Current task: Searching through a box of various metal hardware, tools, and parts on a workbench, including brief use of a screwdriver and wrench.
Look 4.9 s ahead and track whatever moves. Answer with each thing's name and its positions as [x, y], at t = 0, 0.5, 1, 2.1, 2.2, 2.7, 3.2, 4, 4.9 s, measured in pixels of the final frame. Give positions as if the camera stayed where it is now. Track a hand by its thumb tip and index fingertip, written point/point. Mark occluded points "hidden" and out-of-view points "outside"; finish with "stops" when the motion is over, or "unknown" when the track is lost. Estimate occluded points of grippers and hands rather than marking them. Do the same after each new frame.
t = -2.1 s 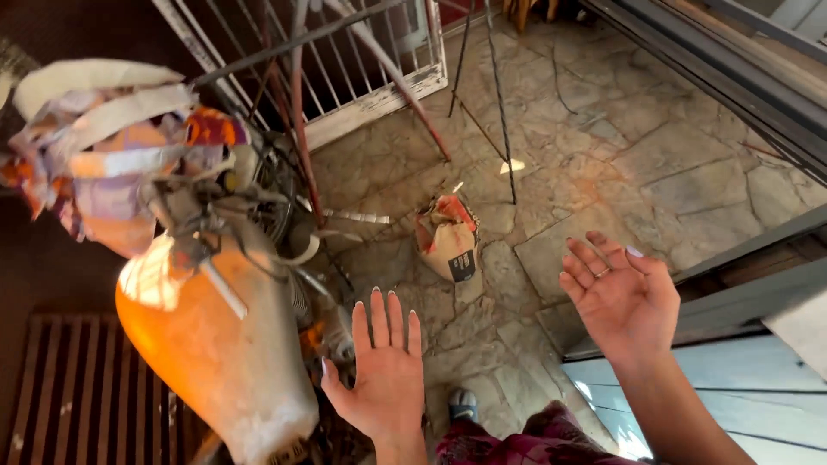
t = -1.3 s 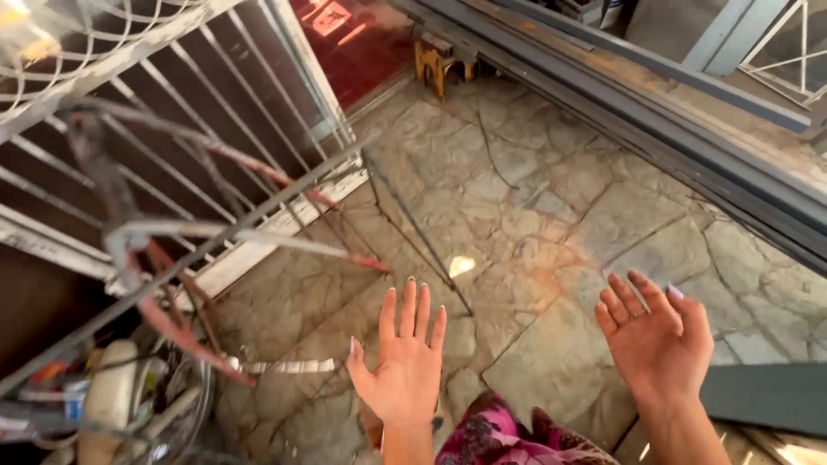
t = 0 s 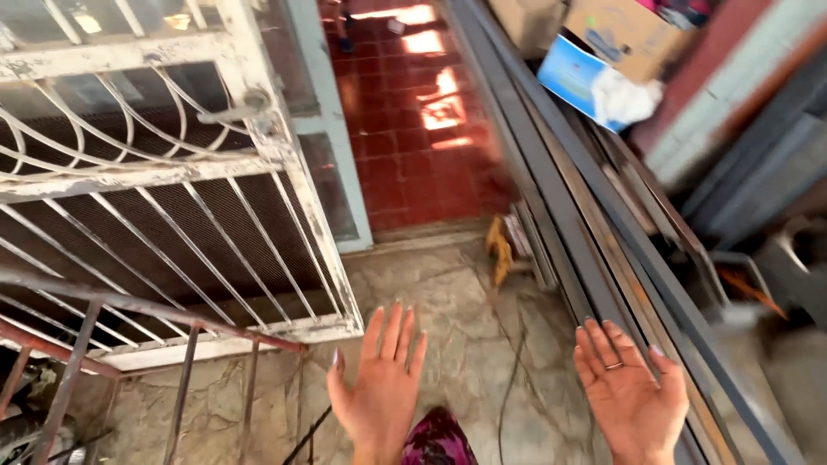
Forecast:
left hand: [339, 350]/[384, 307] [358, 119]/[384, 109] [351, 18]/[365, 12] outside outside outside outside outside outside
right hand: [655, 350]/[609, 328] [545, 88]/[523, 98] outside outside outside outside outside outside outside

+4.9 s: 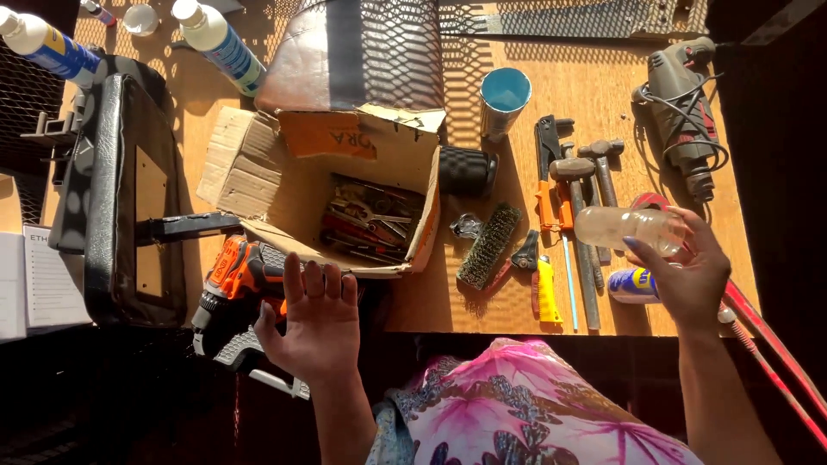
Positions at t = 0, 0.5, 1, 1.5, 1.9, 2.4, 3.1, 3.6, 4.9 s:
small clear jar: [628, 230] [523, 179] [527, 177] [518, 173] stops
left hand: [268, 307]/[293, 261] [204, 311]/[220, 268] [296, 258]/[286, 236] [319, 274]/[301, 259] [318, 280]/[302, 258] [311, 293]/[301, 275] [316, 293]/[306, 275] [316, 293]/[307, 275] [342, 240]/[327, 223]
right hand: [631, 240]/[667, 210] [514, 181]/[545, 159] [520, 187]/[546, 158] [345, 207]/[336, 191] [386, 260]/[389, 246] [357, 216]/[371, 212] [361, 245]/[341, 245] [355, 254]/[342, 252] [348, 154]/[334, 106]

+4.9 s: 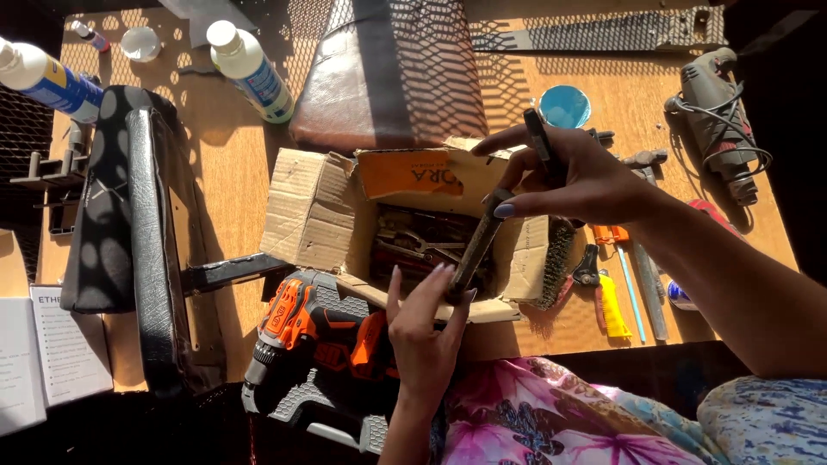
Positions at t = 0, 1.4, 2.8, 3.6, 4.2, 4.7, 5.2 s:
black marker pen: [543, 145] hidden [649, 251] [683, 259] [724, 223] [793, 213] [627, 174]
short flat metal chisel: [477, 245] [653, 307] [631, 285] stops
silver open-ended wrench: hidden hidden hidden [435, 244] [648, 209] [666, 202] [595, 183]
left hand: [469, 295]/[447, 277] [585, 361]/[566, 338] [454, 234]/[453, 232] [423, 242]/[429, 237] [593, 213]/[585, 208] [555, 236]/[559, 238] [414, 254]/[415, 252]
right hand: [506, 209]/[478, 154] [632, 297]/[635, 301] [627, 254]/[629, 247] [637, 259]/[638, 245] [654, 216]/[650, 193] [735, 190]/[736, 192] [621, 175]/[622, 169]

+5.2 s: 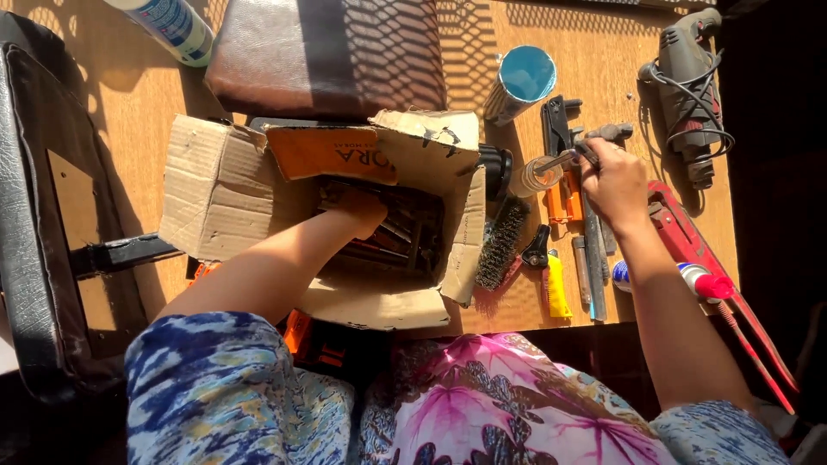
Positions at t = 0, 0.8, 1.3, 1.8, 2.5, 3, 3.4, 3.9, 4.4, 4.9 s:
black marker pen: [588, 154] [632, 200] [643, 276] [648, 268] [700, 252] [578, 154] [537, 138] [621, 242] [795, 457] outside
slim steel wrench: hidden hidden hidden [377, 230] [573, 228] [553, 157] [541, 165] [541, 165] [541, 165] hidden
left hand: [362, 226]/[363, 224] [368, 224]/[380, 220] [373, 217]/[374, 226] [354, 222]/[370, 219] [461, 272]/[441, 226] [378, 312]/[352, 281] [334, 334]/[305, 300] [540, 345]/[548, 315] [715, 434]/[719, 419] outside
right hand: [581, 155]/[584, 148] [612, 190]/[605, 182] [613, 265]/[612, 252] [602, 257]/[601, 240] [635, 230]/[630, 223] [596, 161]/[580, 145] [562, 140]/[547, 122] [644, 211]/[621, 201] outside outside

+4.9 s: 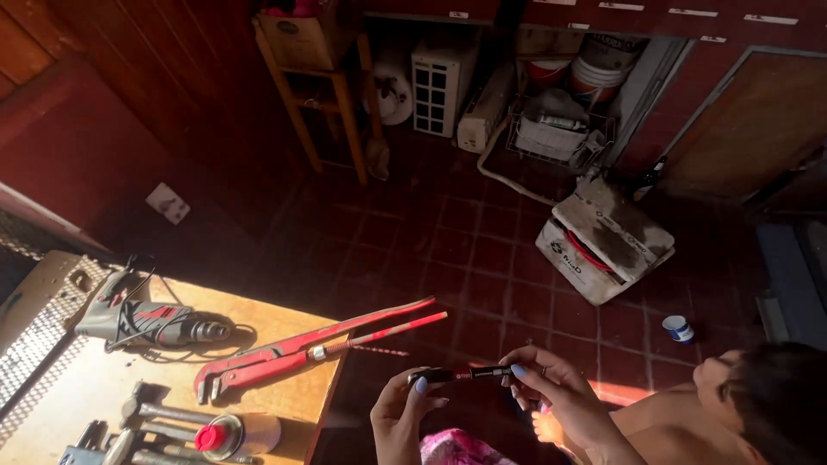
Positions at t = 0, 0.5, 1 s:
black marker pen: [463, 375] [519, 259] [561, 222]
left hand: [423, 382]/[427, 372] [500, 241]/[499, 238] [548, 195]/[547, 193]
right hand: [516, 366]/[501, 365] [555, 280]/[546, 277] [593, 250]/[581, 245]

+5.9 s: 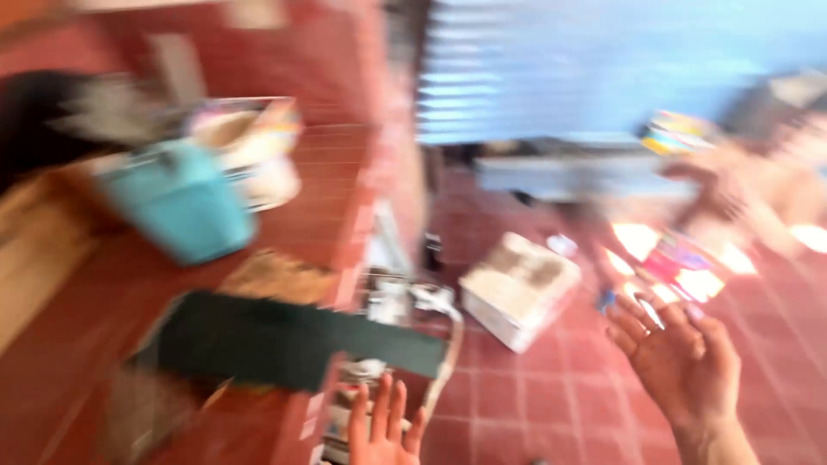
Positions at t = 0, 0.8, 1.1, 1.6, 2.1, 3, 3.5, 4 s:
left hand: [357, 440]/[363, 391] [723, 284]/[735, 274] [776, 198]/[820, 208] outside outside outside outside outside
right hand: [695, 317]/[643, 298] outside outside outside outside outside unknown

